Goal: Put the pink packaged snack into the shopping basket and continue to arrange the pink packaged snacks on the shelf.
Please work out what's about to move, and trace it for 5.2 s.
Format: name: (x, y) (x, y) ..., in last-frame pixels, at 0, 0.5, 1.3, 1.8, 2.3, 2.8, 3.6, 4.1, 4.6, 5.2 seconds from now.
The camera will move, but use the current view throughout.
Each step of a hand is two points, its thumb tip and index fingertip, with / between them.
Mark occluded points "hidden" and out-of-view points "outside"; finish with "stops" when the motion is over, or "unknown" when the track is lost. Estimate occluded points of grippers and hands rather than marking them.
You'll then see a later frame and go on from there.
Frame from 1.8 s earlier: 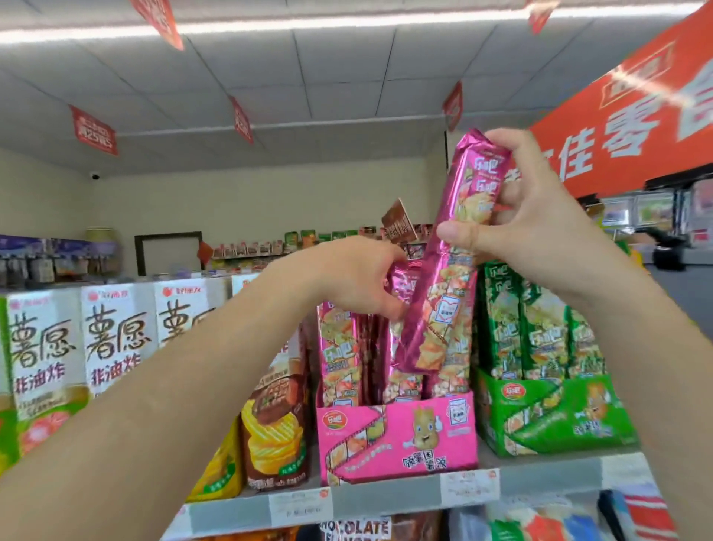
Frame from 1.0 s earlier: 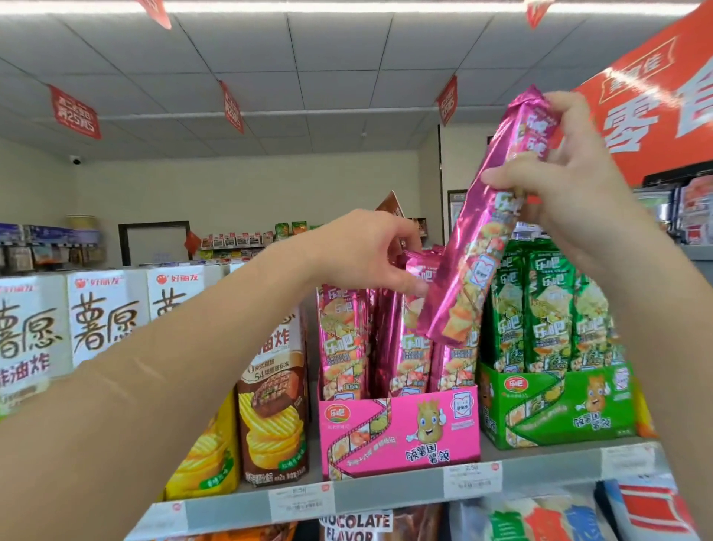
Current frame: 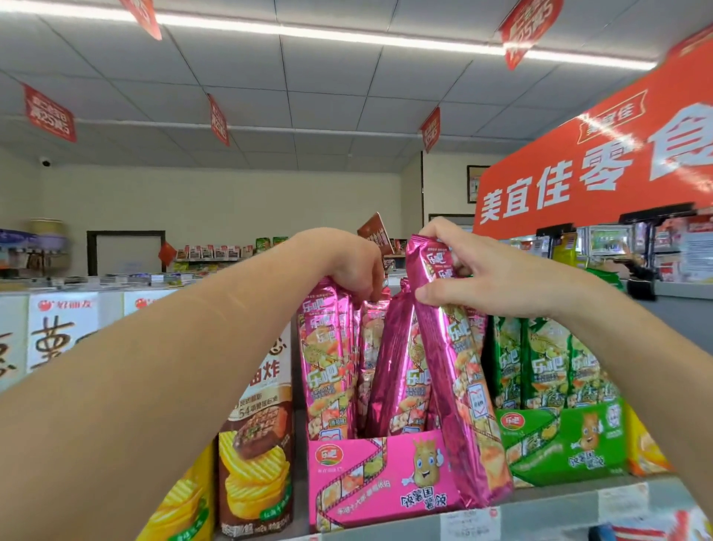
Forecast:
pink foil snack packet: (457, 368) (432, 184) (425, 216) (399, 271) hidden hidden hidden hidden hidden hidden
pink foil snack packet: hidden hidden hidden hidden (367, 309) (387, 233) (581, 178) (616, 236) (641, 414) (651, 496)
left hand: (366, 297)/(376, 300) (375, 303)/(369, 296) (381, 303)/(366, 295) (372, 301)/(370, 290) (377, 275)/(372, 259) (401, 173)/(391, 161) (457, 224)/(449, 160) (574, 367)/(552, 293) outside/(615, 438) (674, 514)/(641, 475)
right hand: (410, 292)/(411, 257) (440, 114)/(473, 93) (425, 154)/(441, 125) (366, 217)/(397, 259) (377, 334)/(375, 279) (396, 282)/(382, 276) (465, 202)/(477, 194) (600, 270)/(565, 222) (646, 393)/(597, 333) outside/(639, 491)

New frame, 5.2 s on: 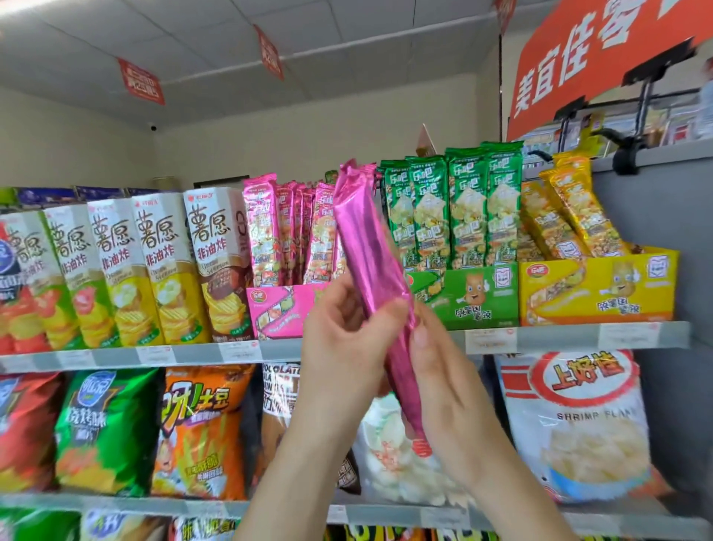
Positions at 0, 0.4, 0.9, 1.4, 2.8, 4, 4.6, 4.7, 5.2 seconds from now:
pink foil snack packet: (381, 290) (378, 333) (393, 335) (425, 338) (319, 183) (327, 181) (300, 186) (303, 187) (336, 222)
pink cardboard snack display box: (295, 311) (295, 311) (295, 311) (295, 311) (295, 311) (295, 311) (296, 294) (304, 296) (303, 304)
left hand: (403, 304)/(398, 284) (357, 241)/(359, 238) (350, 232)/(369, 234) (292, 273)/(295, 252) (333, 271)/(327, 224) (318, 277)/(308, 235) (302, 301)/(287, 278) (301, 305)/(296, 277) (347, 310)/(345, 286)
right hand: (414, 334)/(382, 290) (412, 378)/(378, 352) (399, 414)/(412, 356) (451, 368)/(424, 340) (341, 155)/(335, 142) (353, 115)/(363, 66) (313, 144)/(324, 101) (313, 144)/(324, 104) (333, 191)/(338, 175)

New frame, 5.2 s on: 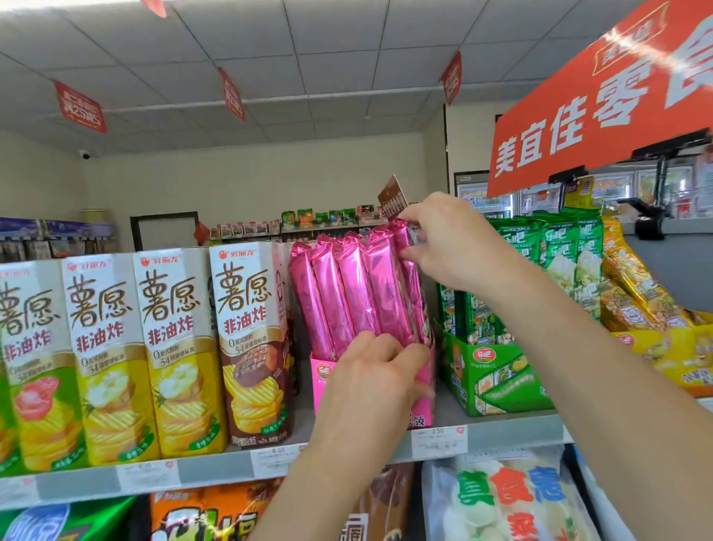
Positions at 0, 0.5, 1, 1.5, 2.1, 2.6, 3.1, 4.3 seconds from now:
pink foil snack packet: (412, 288) (402, 300) (402, 300) (402, 300) (402, 300) hidden hidden hidden
pink foil snack packet: (390, 296) (390, 296) (403, 259) (465, 317) (444, 387) (369, 403) (355, 512) (427, 402)
pink cardboard snack display box: (373, 390) (364, 390) (372, 395) (362, 399) stops
left hand: (423, 395)/(421, 365) (419, 383)/(415, 351) (400, 374)/(379, 364) (452, 412)/(444, 348) (419, 524)/(386, 430) (391, 462)/(365, 415) (303, 345)/(318, 344) (370, 307)/(376, 275)
right hand: (395, 249)/(397, 232) (399, 246)/(401, 221) (392, 273)/(400, 249) (484, 316)/(464, 269) (421, 429)/(463, 331) outside/(375, 448) outside (481, 512)/(420, 492)

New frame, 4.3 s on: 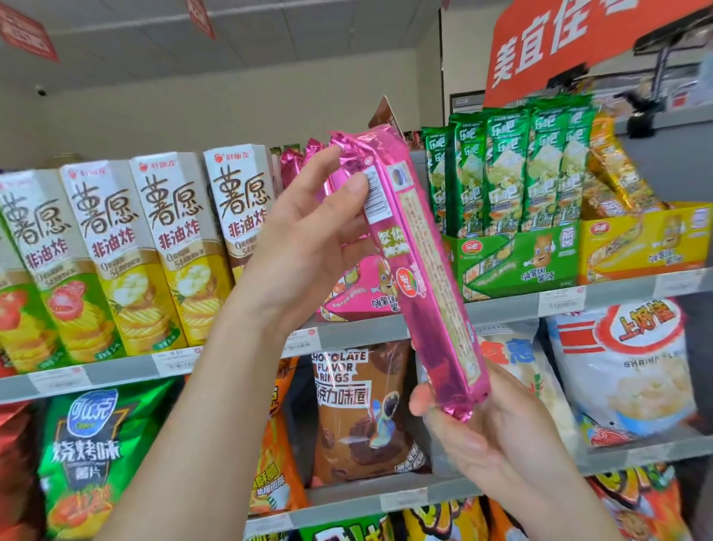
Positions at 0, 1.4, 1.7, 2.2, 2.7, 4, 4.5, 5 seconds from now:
pink foil snack packet: (418, 268) (384, 125) (393, 183) (389, 198) stops
pink foil snack packet: (351, 205) (351, 205) (351, 205) (351, 205) (363, 188) (344, 320) (347, 297) (331, 255)
left hand: (365, 184)/(370, 162) (389, 62)/(363, 13) (407, 129)/(384, 96) (352, 151)/(346, 98) (378, 141)/(354, 122) (272, 192)/(308, 194) (338, 233)/(342, 220) (357, 254)/(338, 241)
right hand: (462, 354)/(413, 344) (401, 205)/(411, 173) (385, 194)/(401, 147) (392, 224)/(403, 184) (395, 225)/(407, 185) (354, 365)/(345, 303) (357, 346)/(340, 315) (372, 330)/(365, 306)

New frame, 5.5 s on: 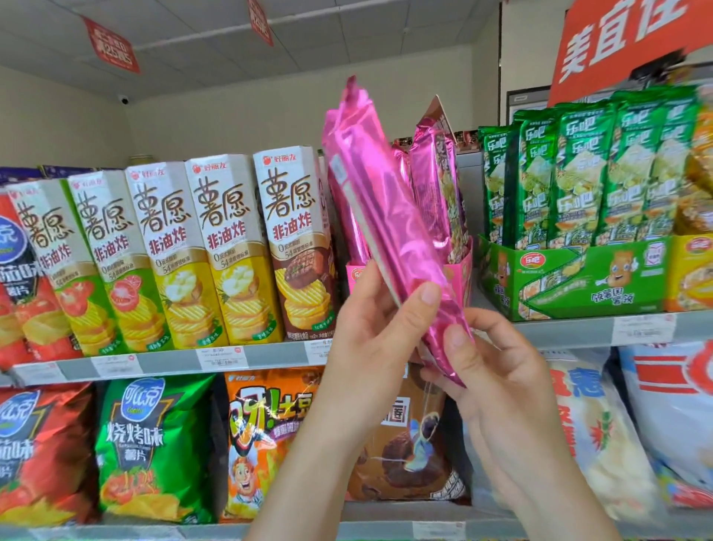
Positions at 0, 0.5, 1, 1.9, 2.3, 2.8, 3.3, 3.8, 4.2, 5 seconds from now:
pink foil snack packet: (399, 234) (369, 234) (383, 252) (392, 244) (371, 262) (341, 260) (358, 256) (366, 168) (392, 145) (406, 211)
pink foil snack packet: (390, 196) (390, 196) (390, 196) (390, 196) (390, 196) (390, 196) (390, 196) hidden hidden (389, 215)
left hand: (430, 287)/(429, 259) (431, 283)/(393, 243) (406, 299)/(397, 260) (433, 305)/(421, 272) (399, 265)/(386, 254) (378, 258)/(351, 248) (359, 216)/(357, 225) (326, 136)/(358, 123) (383, 116)/(378, 122) (379, 166)/(351, 122)
right hand: (448, 337)/(436, 320) (439, 353)/(443, 317) (460, 362)/(452, 353) (462, 359)/(442, 331) (431, 383)/(421, 378) (414, 378)/(392, 377) (415, 384)/(416, 396) (383, 303)/(388, 245) (413, 218)/(464, 152) (414, 235)/(448, 193)

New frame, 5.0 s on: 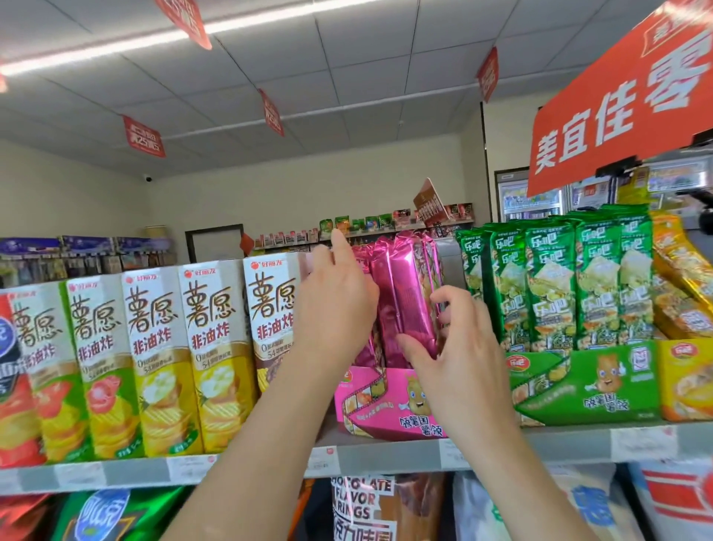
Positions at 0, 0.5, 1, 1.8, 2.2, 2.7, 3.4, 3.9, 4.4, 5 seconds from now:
pink foil snack packet: (367, 323) (340, 266) (316, 414) (326, 483) (338, 484) (359, 471) (366, 426) (322, 409) (336, 396) (278, 254)
pink cardboard snack display box: (390, 402) (388, 401) (400, 416) stops
left hand: (362, 267)/(336, 227) (356, 231)/(324, 193) (322, 324)/(281, 293) (283, 345)/(299, 349) (297, 367)/(301, 350) (323, 346)/(328, 341) (398, 403)/(389, 375) (359, 371)/(345, 357) (361, 356)/(359, 334) (313, 280)/(270, 241)
right hand: (396, 335)/(427, 295) (411, 348)/(438, 317) (368, 486)/(372, 396) (394, 529)/(388, 446) (411, 513)/(400, 444) (395, 525)/(416, 464) (392, 498)/(437, 465) (401, 521)/(402, 452) (423, 524)/(406, 484) (345, 329)/(383, 243)

